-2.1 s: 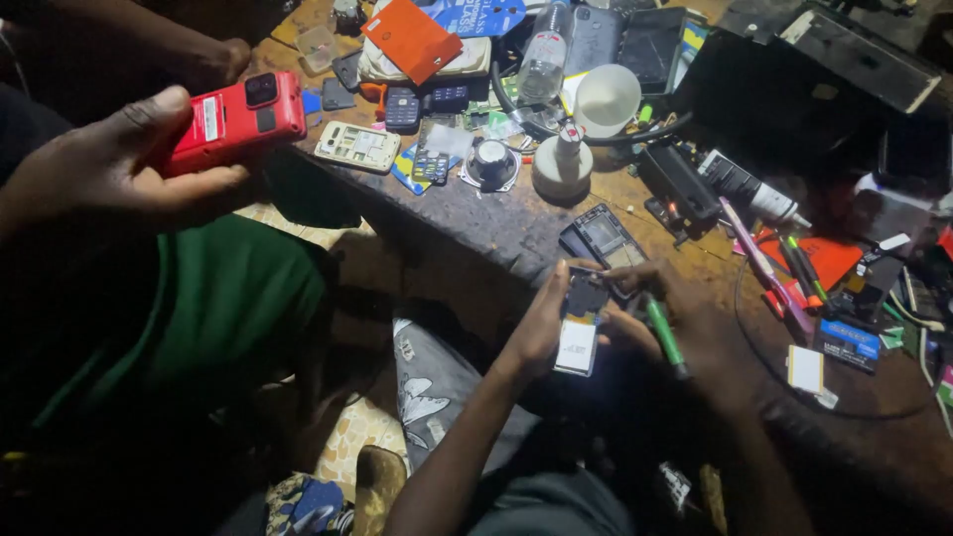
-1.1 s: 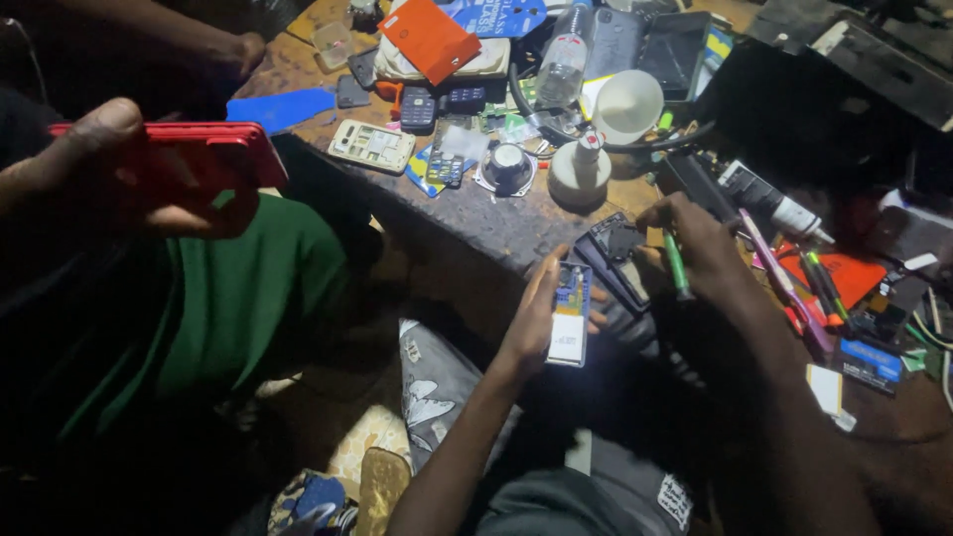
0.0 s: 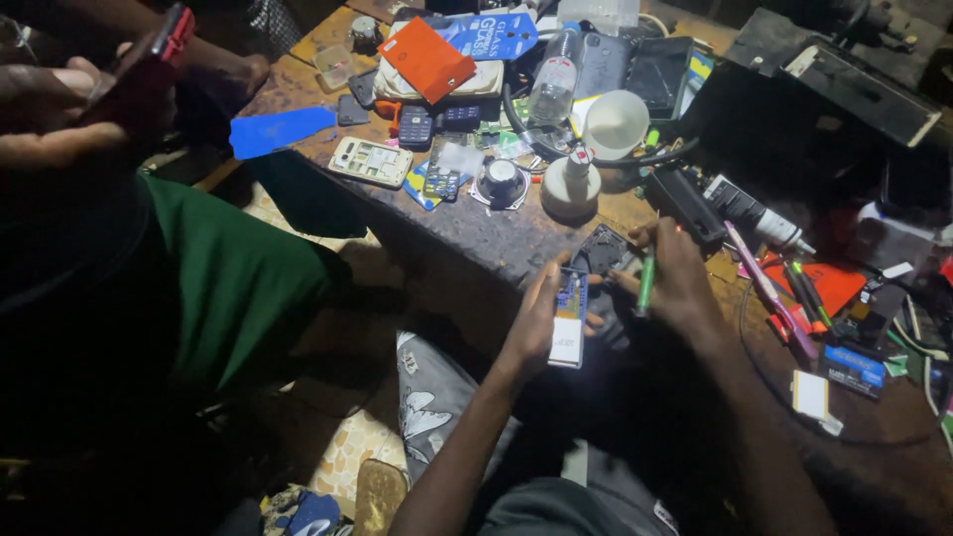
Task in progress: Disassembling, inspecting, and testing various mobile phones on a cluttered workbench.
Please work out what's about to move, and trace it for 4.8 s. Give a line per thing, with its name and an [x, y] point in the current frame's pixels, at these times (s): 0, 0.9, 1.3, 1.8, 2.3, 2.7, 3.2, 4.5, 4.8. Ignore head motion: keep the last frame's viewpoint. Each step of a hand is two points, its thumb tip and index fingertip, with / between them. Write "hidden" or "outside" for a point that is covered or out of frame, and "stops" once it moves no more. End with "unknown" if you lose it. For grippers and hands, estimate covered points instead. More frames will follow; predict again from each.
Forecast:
opened blue keypad phone: [569, 316] [576, 324] [582, 325] [587, 323] [585, 321] [572, 322] [567, 323] [562, 343] [577, 330]
green screwdriver: [648, 277] [643, 287] [632, 287] [630, 285] [632, 283] [655, 278] [662, 219] [633, 235] [633, 235]
left hand: [553, 267]/[568, 259] [563, 281]/[574, 266] [573, 281]/[580, 258] [578, 278]/[587, 256] [575, 280]/[584, 257] [557, 283]/[569, 264] [530, 273]/[576, 268] [501, 305]/[575, 285] [529, 310]/[597, 286]
right hand: [613, 281]/[640, 247] [610, 290]/[639, 250] [597, 282]/[630, 257] [604, 284]/[628, 258] [595, 278]/[623, 256] [623, 269]/[647, 247] [650, 234]/[668, 224] [657, 345]/[611, 265] [674, 364]/[620, 267]

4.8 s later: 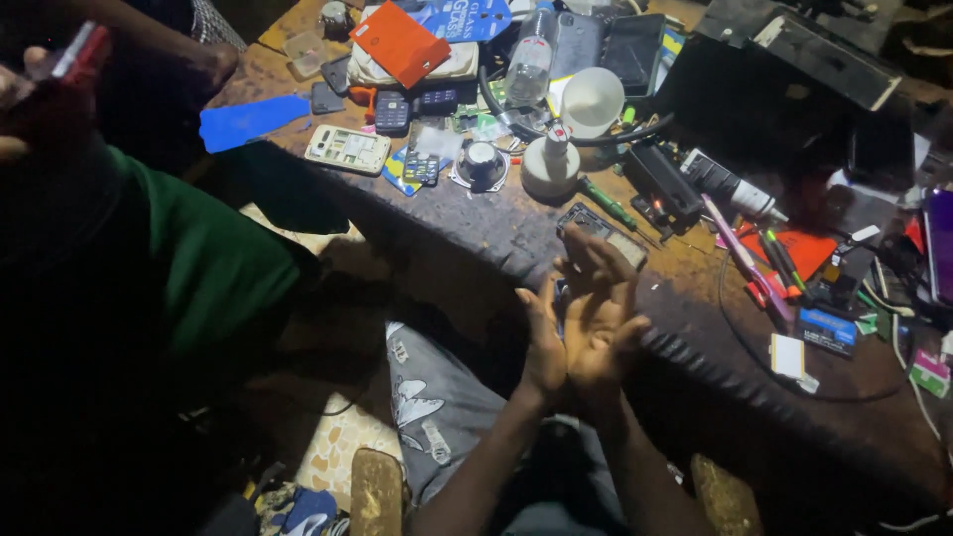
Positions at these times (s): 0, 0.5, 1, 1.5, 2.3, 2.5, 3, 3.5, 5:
opened blue keypad phone: [560, 305] [566, 324] [567, 321] [581, 336] [550, 309] [538, 297] [549, 292] [542, 300] [570, 312]
green screwdriver: [610, 207] [610, 207] [610, 207] [610, 207] [599, 194] [600, 191] [605, 305] [582, 357] [629, 339]
left hand: [512, 288]/[578, 262] [505, 282]/[571, 272] [515, 273]/[577, 272] [535, 276]/[594, 283] [507, 261]/[557, 255] [491, 253]/[549, 243] [509, 245]/[552, 233] [529, 244]/[560, 246] [563, 252]/[612, 257]
right hand: [654, 328]/[599, 239] [643, 294]/[649, 280] [587, 372]/[579, 326] [598, 302]/[592, 293] [607, 218]/[611, 205] [610, 215]/[617, 196] [579, 302]/[578, 289] [546, 369]/[550, 334] [582, 334]/[603, 311]

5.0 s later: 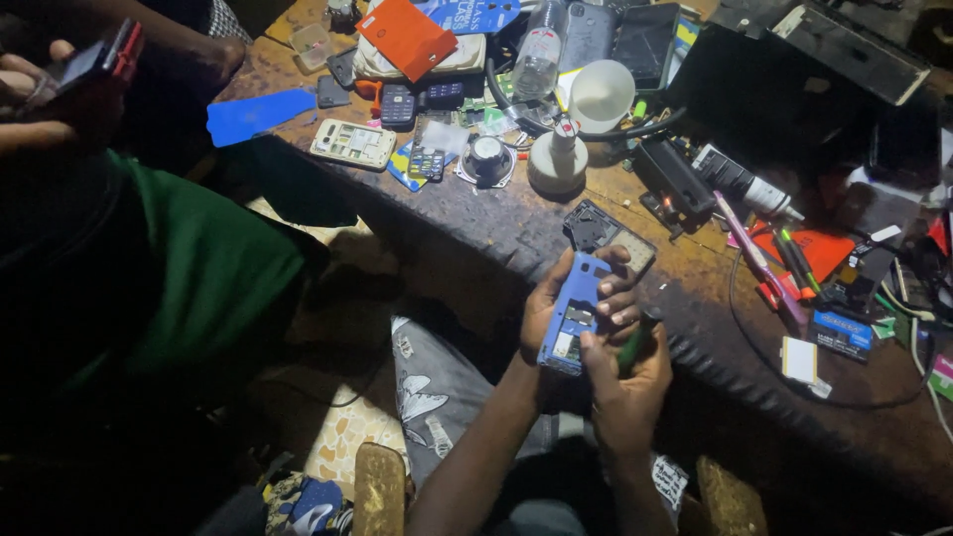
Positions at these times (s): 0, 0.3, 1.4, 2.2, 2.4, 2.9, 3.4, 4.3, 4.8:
opened blue keypad phone: [575, 313] [576, 314] [595, 323] [600, 326] [601, 328] [592, 321] [583, 306] [589, 298] [590, 295]
green screwdriver: [634, 342] [636, 340] [638, 362] [649, 362] [649, 363] [666, 363] [648, 357] [637, 353] [645, 338]
left hand: [569, 251]/[619, 256] [570, 254]/[622, 260] [597, 261]/[656, 270] [602, 268]/[661, 276] [603, 270]/[659, 276] [589, 258]/[638, 261] [580, 244]/[630, 244] [596, 255]/[587, 219] [555, 246]/[622, 267]
right hand: [587, 335]/[609, 311] [590, 328]/[619, 294] [594, 343]/[600, 328] [601, 339]/[607, 332] [603, 341]/[607, 333] [629, 344]/[627, 340] [612, 349]/[608, 341] [605, 343]/[610, 333] [618, 335]/[612, 331]

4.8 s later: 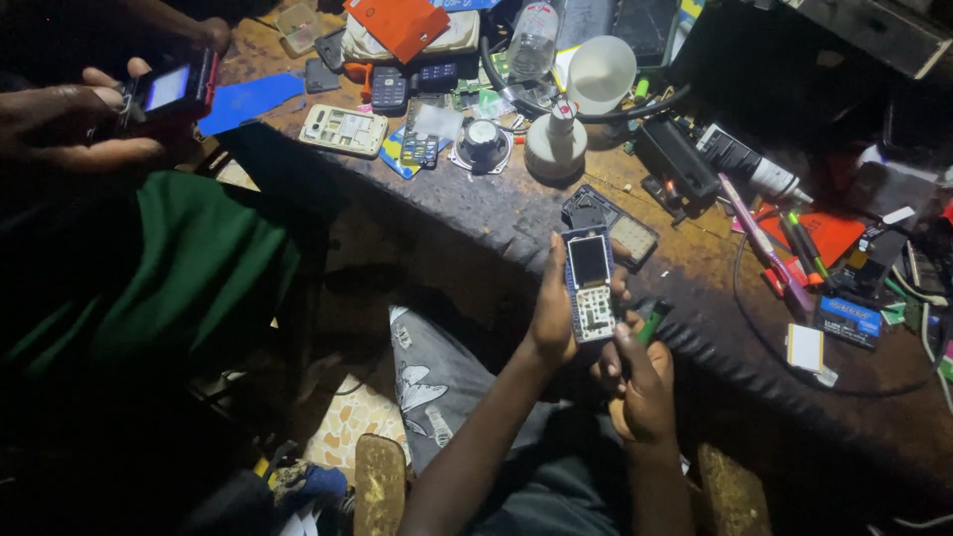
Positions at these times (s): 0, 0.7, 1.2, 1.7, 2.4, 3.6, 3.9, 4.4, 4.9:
opened blue keypad phone: [590, 284] [556, 268] [558, 267] [559, 263] [560, 271] stops
green screwdriver: [646, 329] [626, 376] [620, 359] [583, 370] [663, 364] [676, 327] [679, 338] [625, 389] [593, 374]
left hand: [553, 235]/[623, 256] [515, 229]/[573, 235] [514, 231]/[578, 237] [518, 240]/[574, 234] [512, 236]/[580, 237] [519, 225]/[584, 242] [517, 225]/[585, 241] [529, 229]/[580, 238] [527, 240]/[580, 242]
right hand: [618, 325]/[612, 321] [586, 334]/[584, 318] [580, 316]/[568, 310] [562, 322]/[556, 317] [615, 319]/[606, 314] [628, 303]/[611, 304] [631, 310]/[613, 303] [581, 340]/[571, 339] [568, 318]/[559, 318]

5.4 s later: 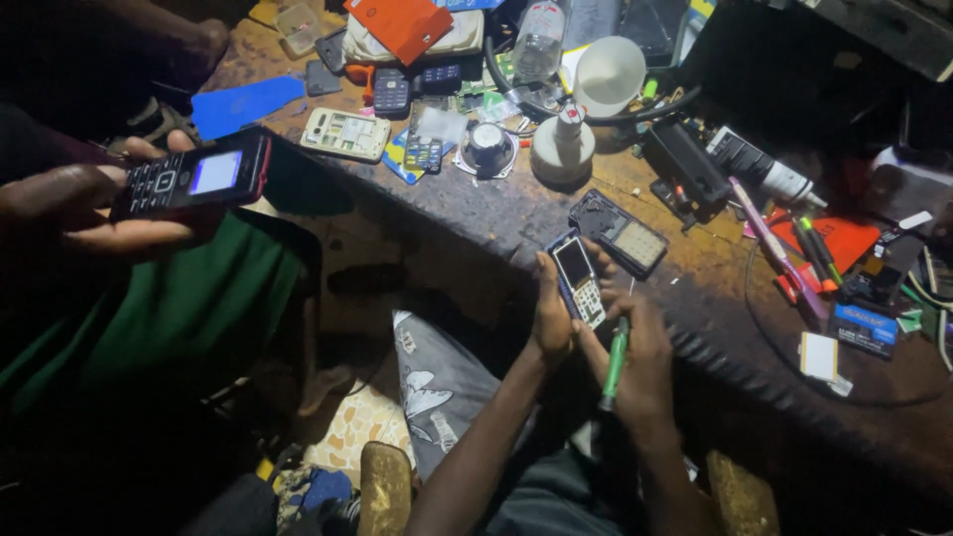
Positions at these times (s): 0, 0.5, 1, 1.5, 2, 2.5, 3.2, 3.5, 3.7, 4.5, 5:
opened blue keypad phone: [578, 280] [580, 286] [579, 286] [588, 282] [590, 282] [590, 284] [579, 288] [579, 281] [580, 283] [590, 286] [596, 290]
green screwdriver: [615, 362] [633, 347] [616, 371] [614, 351] [612, 343] [606, 351] [616, 305] [605, 371] [610, 378] [677, 223] [679, 188]
left hand: [535, 252]/[597, 249] [538, 254]/[607, 256] [534, 247]/[604, 251] [544, 249]/[608, 253] [544, 248]/[608, 253] [575, 251]/[603, 239] [571, 246]/[607, 243] [569, 251]/[602, 238] [572, 251]/[591, 225] [585, 240]/[616, 228] [596, 244]/[616, 239]
right hand: [577, 324]/[608, 321] [583, 323]/[616, 319] [585, 330]/[614, 335] [586, 321]/[619, 318] [587, 329]/[619, 307] [592, 327]/[613, 314] [584, 276]/[610, 270] [580, 333]/[596, 332] [577, 350]/[596, 336] [616, 211]/[611, 237] [605, 194]/[603, 230]

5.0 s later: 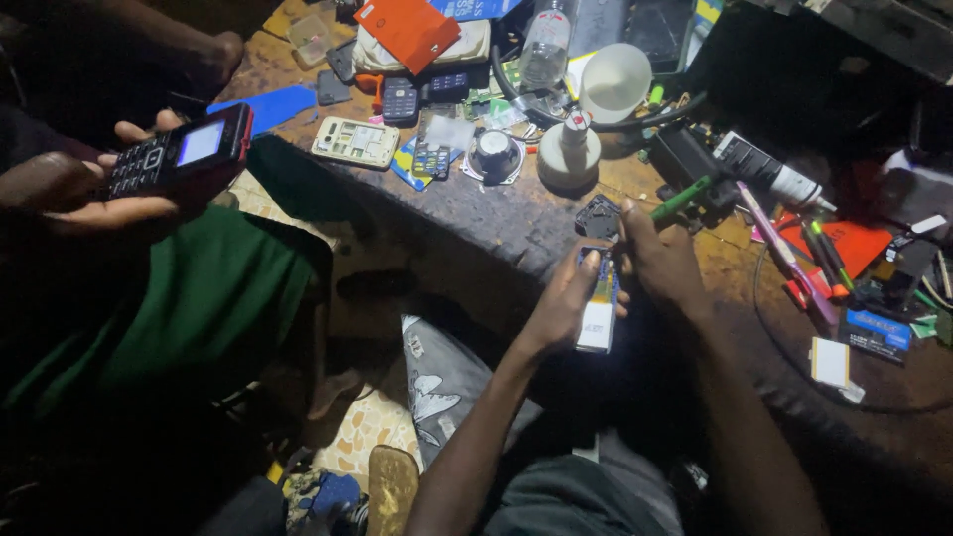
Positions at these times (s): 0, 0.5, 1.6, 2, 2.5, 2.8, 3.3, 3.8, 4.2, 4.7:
green screwdriver: [679, 199] [680, 195] [680, 223] [684, 210] [689, 200] [684, 202] [692, 234] [683, 276] [640, 319] [629, 308]
right hand: [606, 206]/[605, 241] [623, 199]/[618, 245] [616, 219]/[605, 263] [613, 213]/[607, 253] [624, 202]/[622, 248] [620, 208]/[619, 254] [621, 226]/[617, 265] [620, 242]/[622, 272] [608, 286]/[605, 260] [604, 266]/[609, 257]

